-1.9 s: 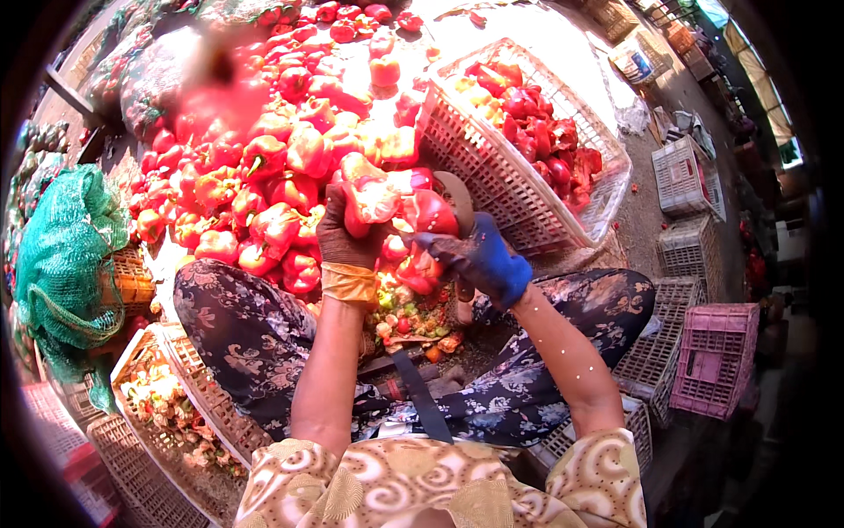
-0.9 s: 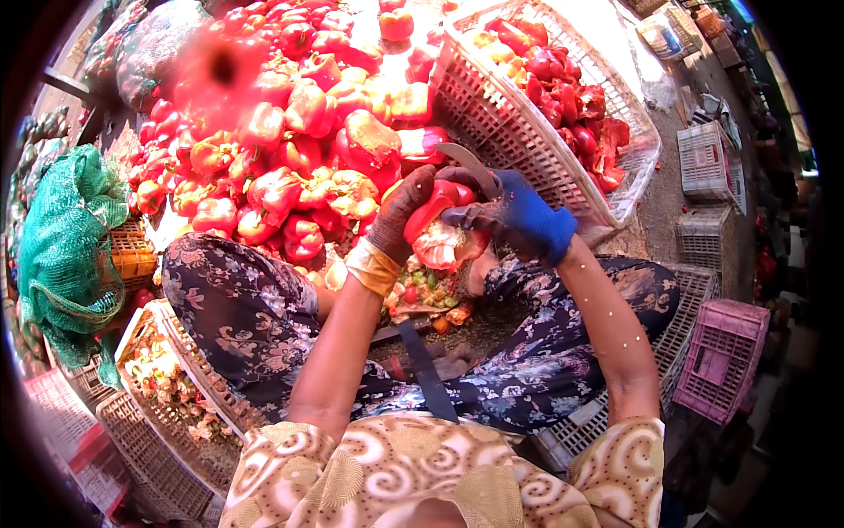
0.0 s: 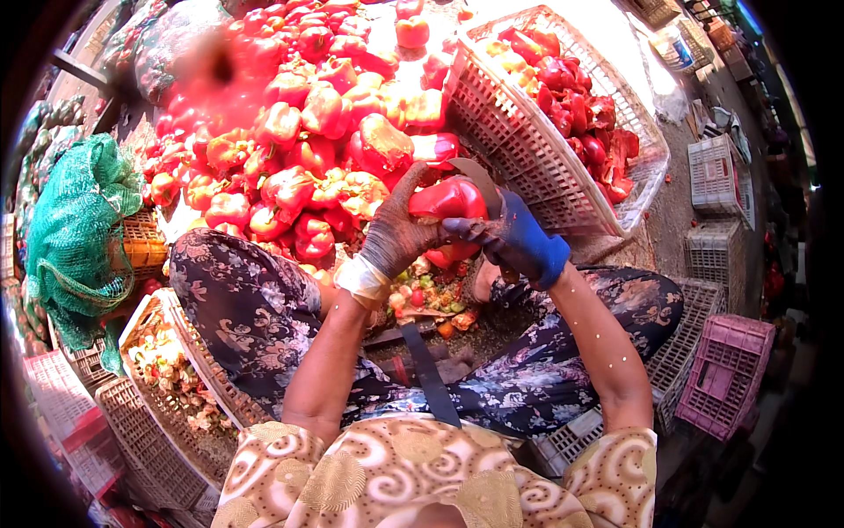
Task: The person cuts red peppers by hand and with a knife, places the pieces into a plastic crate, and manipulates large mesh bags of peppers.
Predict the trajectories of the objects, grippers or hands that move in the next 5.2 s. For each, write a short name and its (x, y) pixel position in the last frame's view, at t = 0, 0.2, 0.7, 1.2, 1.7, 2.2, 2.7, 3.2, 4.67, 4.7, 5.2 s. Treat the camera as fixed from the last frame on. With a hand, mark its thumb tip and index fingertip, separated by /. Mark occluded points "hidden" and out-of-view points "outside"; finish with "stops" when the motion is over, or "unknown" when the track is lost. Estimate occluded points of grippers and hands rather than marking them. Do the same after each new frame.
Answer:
curved knife: (483, 183) (482, 185) (499, 185) (486, 199) (483, 204) (487, 205) (605, 164) (602, 147) (573, 189) (581, 176) (393, 200)
red bell pepper: (448, 211) (448, 213) (451, 222) (445, 225) (447, 226) (449, 224) (559, 158) hidden hidden hidden hidden
pepper core with stem: hidden hidden (420, 235) (415, 236) (405, 222) (397, 210) (389, 199) (424, 202) (412, 186) (401, 184) (308, 284)
left hand: (462, 233)/(430, 168) (468, 233)/(438, 169) (460, 257)/(447, 182) (451, 251)/(416, 174) (451, 232)/(400, 172) (442, 216)/(392, 175) (397, 198)/(398, 187) (414, 189)/(419, 175) (385, 191)/(417, 179) (379, 191)/(411, 177) (284, 295)/(313, 245)
right hand: (450, 219)/(449, 196) (450, 225)/(449, 190) (461, 232)/(457, 221) (451, 246)/(447, 200) (456, 237)/(453, 192) (459, 233)/(463, 208) (563, 167)/(570, 176) (566, 160)/(565, 143) (596, 137)/(573, 125) (613, 127)/(590, 113) (359, 265)/(350, 243)

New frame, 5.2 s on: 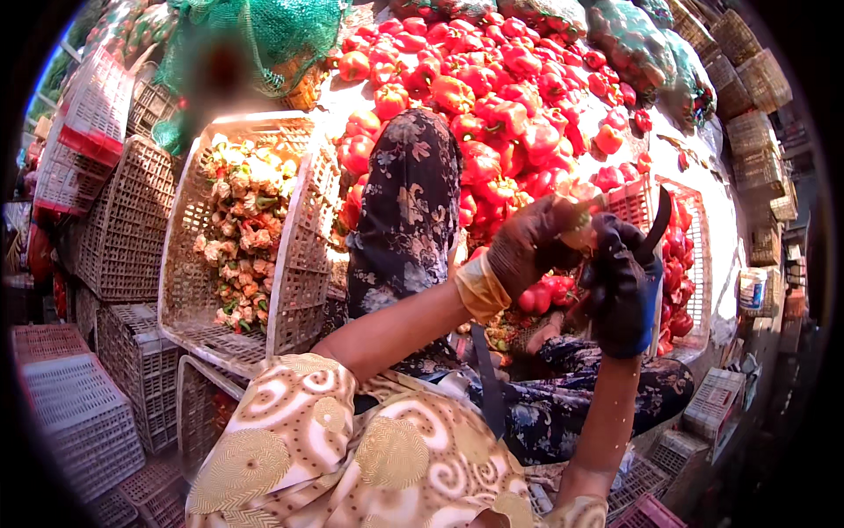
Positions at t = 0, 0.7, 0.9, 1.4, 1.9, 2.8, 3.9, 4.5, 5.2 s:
curved knife: (655, 230) (615, 285) (558, 304) (551, 300) (576, 277) (568, 279) (659, 342) (612, 359) (559, 375)
red bell pepper: (535, 298) (535, 298) (535, 298) (526, 297) (554, 267) (550, 277) (662, 329) hidden hidden
pepper core with stem: hidden hidden hidden hidden hidden (465, 181) (548, 187) hidden hidden
left hand: (579, 219)/(587, 212) (516, 172)/(536, 170) (578, 243)/(577, 243) (524, 280)/(512, 271) (546, 244)/(548, 239) (472, 175)/(478, 182) (544, 155)/(545, 160) (210, 183)/(210, 169) (426, 49)/(430, 38)
right hand: (612, 243)/(602, 230) (600, 277)/(596, 280) (541, 297)/(547, 304) (534, 294)/(536, 292) (550, 270)/(580, 256) (549, 286)/(570, 273) (652, 352)/(658, 335) (636, 401)/(632, 399) (553, 361)/(546, 367)

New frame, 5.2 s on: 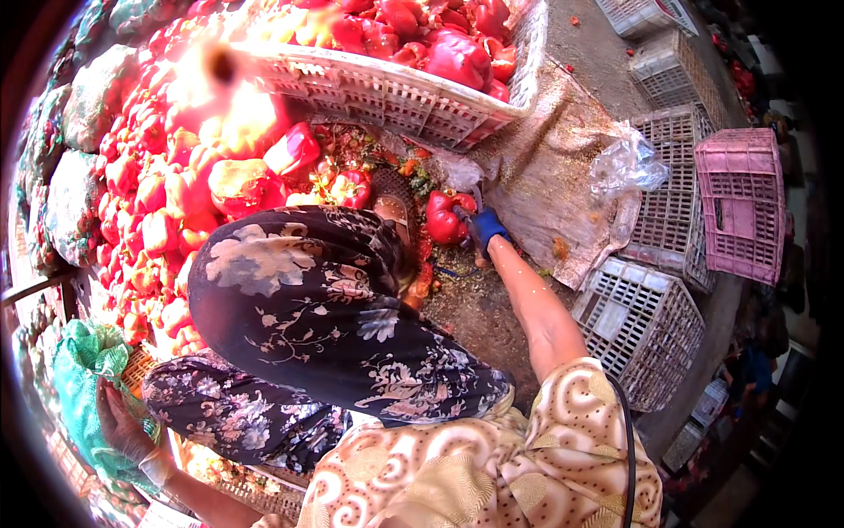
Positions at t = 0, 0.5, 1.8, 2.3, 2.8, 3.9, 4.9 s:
curved knife: (477, 202) hidden (88, 154) (109, 214) (134, 208) (214, 80) outside
red bell pepper: (448, 216) (409, 151) (163, 168) (181, 197) (196, 180) (239, 167) (268, 189)
left hand: (106, 391)/(98, 378) (100, 251)/(83, 203) (137, 186)/(130, 164) (153, 227)/(124, 208) (167, 203)/(142, 183) (215, 201)/(197, 179) (241, 187)/(222, 172)
right hand: (455, 207)/(463, 212) (423, 161)/(450, 110) (105, 210)/(81, 177) (136, 253)/(94, 218) (153, 229)/(121, 212) (186, 165)/(184, 149) outside

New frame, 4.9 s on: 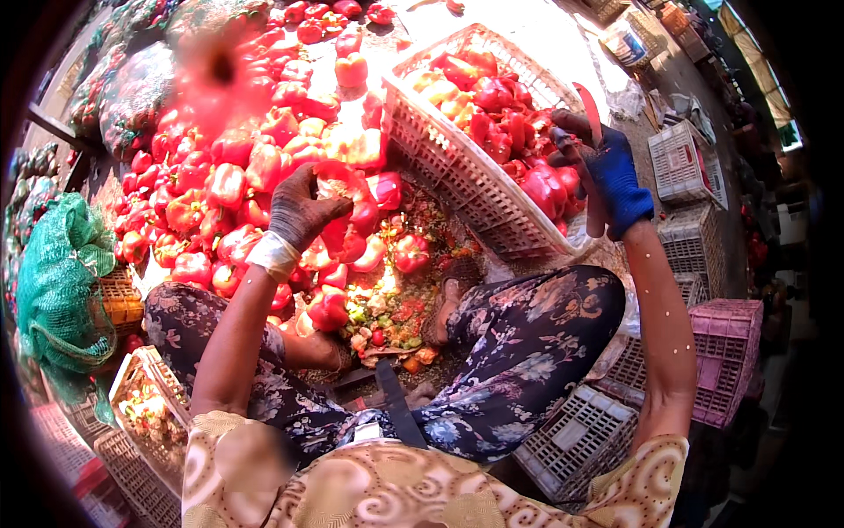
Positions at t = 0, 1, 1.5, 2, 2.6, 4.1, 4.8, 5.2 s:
curved knife: (592, 121) (423, 180) (508, 176) (600, 163) hidden (424, 207) (433, 243) (386, 194)
red bell pepper: (343, 211) (389, 206) (457, 200) (484, 148) (484, 148) hidden hidden hidden
pepper core with stem: hidden (330, 191) (323, 193) (304, 237) (325, 235) hidden hidden hidden
red bell pepper: (410, 252) (410, 252) (410, 252) (410, 252) (410, 252) (410, 252) (412, 248) (352, 189)
left hand: (348, 202)/(335, 177) (347, 206)/(346, 181) (320, 210)/(312, 181) (302, 248)/(300, 215) (338, 245)/(328, 219) (302, 405)/(298, 390) (317, 359)/(310, 351) (316, 251)/(301, 218)
right hand: (556, 138)/(557, 123) (379, 229)/(382, 192) (474, 197)/(479, 187) (588, 172)/(598, 159) (578, 172)/(586, 176) (413, 225)/(411, 211) (422, 269)/(422, 228) (368, 188)/(353, 193)

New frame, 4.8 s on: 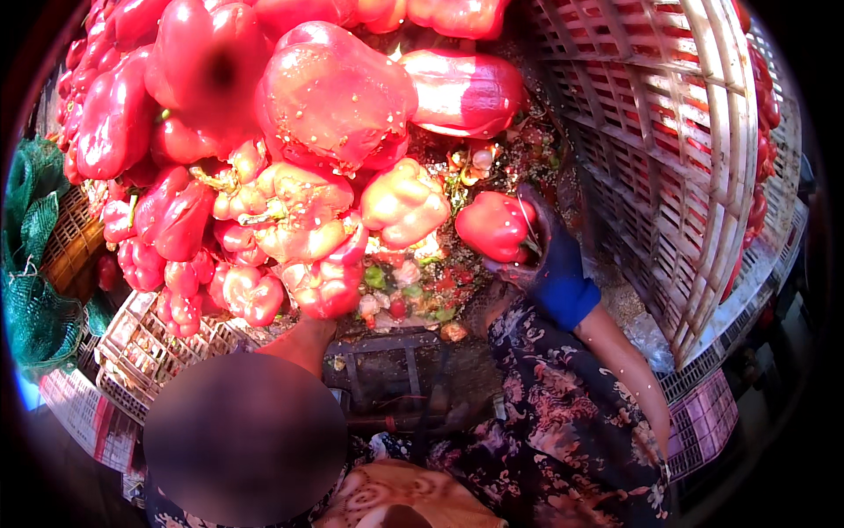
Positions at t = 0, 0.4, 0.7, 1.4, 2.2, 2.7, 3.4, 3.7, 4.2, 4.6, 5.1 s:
curved knife: (530, 227) (521, 232) (461, 166) (623, 74) (386, 202) (384, 236) (455, 167) (502, 176) (413, 240) (420, 233) (605, 226)
red bell pepper: (496, 226) (424, 171) (353, 149) (280, 208) (306, 172) (207, 150) (348, 224) (360, 229) (346, 214) (394, 283) (455, 324)
left hand: (313, 276)/(305, 260) (308, 277)/(273, 173) (337, 257)/(364, 141) (258, 277)/(262, 156) (357, 226)/(264, 136) (182, 183)/(182, 116) (309, 242)/(328, 170) (282, 196)/(319, 153) (314, 217)/(321, 156) (409, 276)/(393, 194) (432, 343)/(446, 224)
right hand: (496, 261)/(522, 188) (482, 226)/(418, 157) (342, 231)/(372, 122) (518, 32)/outside (369, 268)/(383, 257) (369, 281)/(369, 271) (371, 276)/(383, 244) (431, 260)/(402, 263) (386, 337)/(388, 215) (426, 315)/(412, 219) (489, 314)/(484, 231)

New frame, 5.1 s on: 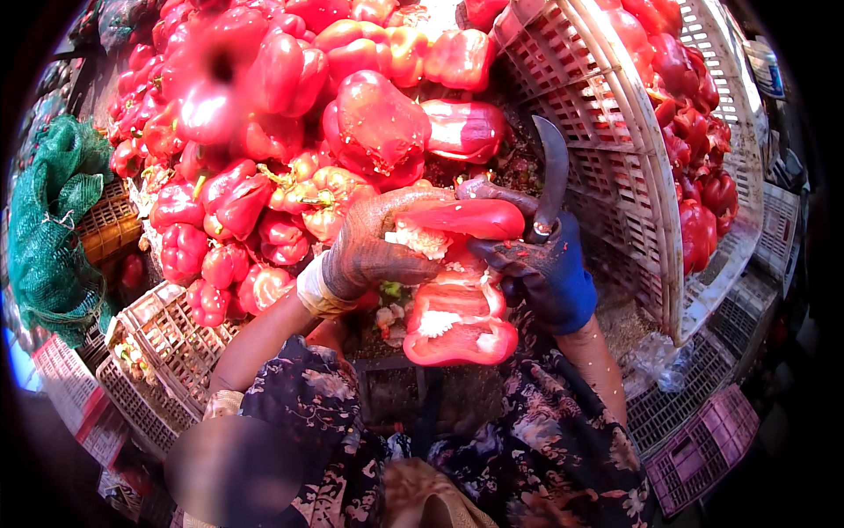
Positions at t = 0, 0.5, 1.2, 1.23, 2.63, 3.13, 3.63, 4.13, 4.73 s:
curved knife: (551, 178) (529, 196) (642, 214) (642, 212) (696, 235) (438, 206) (428, 212) (467, 199) (509, 189)
red bell pepper: (458, 271) (454, 259) (522, 240) (524, 239) hidden hidden hidden hidden hidden
pepper core with stem: (419, 240) (388, 237) (354, 234) (359, 233) hidden hidden hidden hidden hidden
orange-red bell pepper: (420, 214) (420, 214) (420, 214) (420, 214) (420, 214) (414, 215) (404, 264) (424, 256) (463, 182)
left hand: (440, 270)/(451, 202) (455, 273)/(448, 187) (372, 224)/(358, 173) (375, 222)/(363, 174) (163, 340)/(124, 319) (323, 207)/(325, 196) (366, 270)/(367, 256) (335, 221)/(351, 215) (401, 256)/(401, 208)
right hand: (479, 242)/(475, 196) (462, 257)/(479, 193) (493, 247)/(519, 187) (500, 243)/(527, 183) (661, 218)/(662, 182) (425, 239)/(419, 202) (405, 260)/(402, 248) (429, 261)/(425, 237) (483, 197)/(462, 188)

